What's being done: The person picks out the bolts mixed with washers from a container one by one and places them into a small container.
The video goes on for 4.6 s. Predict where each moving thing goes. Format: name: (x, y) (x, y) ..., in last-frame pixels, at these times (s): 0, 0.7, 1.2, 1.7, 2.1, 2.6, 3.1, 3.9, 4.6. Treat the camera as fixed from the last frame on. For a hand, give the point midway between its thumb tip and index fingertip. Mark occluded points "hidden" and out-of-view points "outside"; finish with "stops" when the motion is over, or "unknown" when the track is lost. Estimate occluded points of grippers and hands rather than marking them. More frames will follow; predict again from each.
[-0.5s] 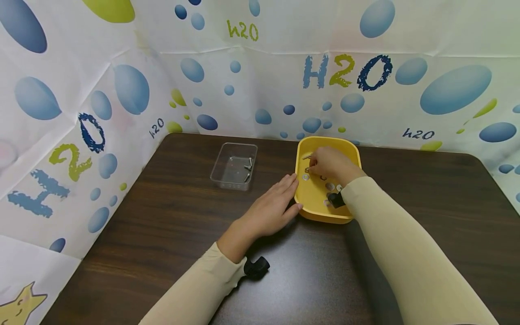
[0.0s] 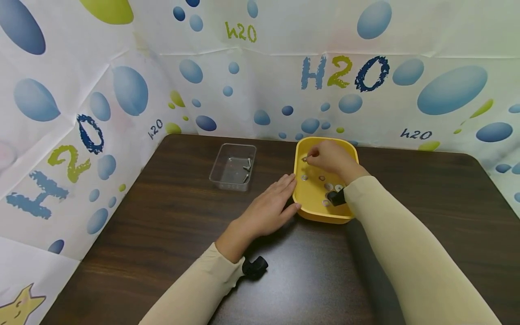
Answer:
silver bolt: (305, 159) (290, 142) (258, 145) (233, 171) (232, 178) hidden hidden hidden (242, 172)
left hand: (292, 191) (255, 170) (217, 171) unknown
right hand: (301, 161) (285, 145) (254, 148) (226, 171) (226, 177) (227, 180) (228, 181) (228, 181) (236, 165)

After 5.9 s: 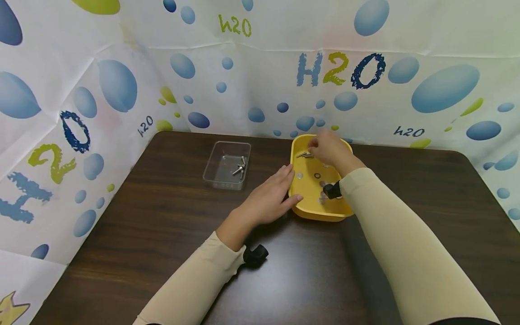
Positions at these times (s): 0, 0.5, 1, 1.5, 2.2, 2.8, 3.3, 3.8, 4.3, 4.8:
silver bolt: (309, 156) (309, 156) (309, 156) hidden hidden (301, 151) (291, 140) (267, 141) (241, 152) (224, 169)
right hand: (302, 149) (303, 157) (306, 164) (306, 166) (301, 168) (296, 151) (284, 142) (260, 143) (234, 154) (217, 170)

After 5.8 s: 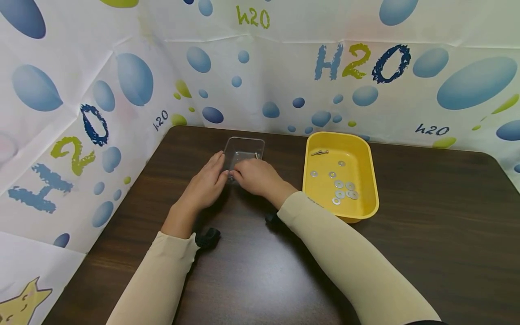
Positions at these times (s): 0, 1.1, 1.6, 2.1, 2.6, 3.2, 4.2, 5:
silver bolt: (323, 153) (323, 153) (323, 153) (323, 153) (323, 153) (321, 156) (314, 161) (314, 149)
left hand: (220, 163) (222, 160) (238, 158) (274, 167) (303, 183) stops
right hand: (228, 175) (240, 159) (279, 134) (309, 132) (317, 145) (315, 154) (307, 162) (310, 148)

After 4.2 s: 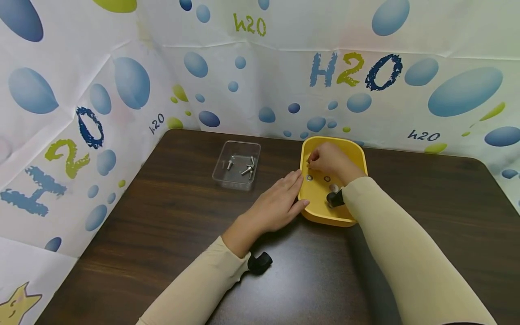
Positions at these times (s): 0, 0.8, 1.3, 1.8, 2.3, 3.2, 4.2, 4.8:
silver bolt: (309, 165) (309, 153) (302, 137) (273, 139) (243, 158) (235, 178) hidden (232, 167)
right hand: (302, 166) (305, 153) (296, 137) (267, 140) (237, 159) (229, 179) (227, 181) (231, 170)

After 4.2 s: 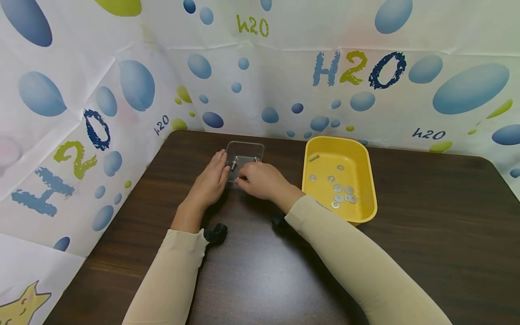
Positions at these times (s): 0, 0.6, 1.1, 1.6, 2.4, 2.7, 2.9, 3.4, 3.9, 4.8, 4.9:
silver bolt: (314, 158) (314, 158) (314, 158) (314, 158) (313, 160) (314, 156) (315, 153) (316, 147) (289, 131) (238, 169) (235, 173)
right hand: (232, 181) (234, 170) (269, 137) (309, 148) (308, 164) (308, 167) (307, 164) (310, 149) (280, 136) (229, 172) (228, 174)

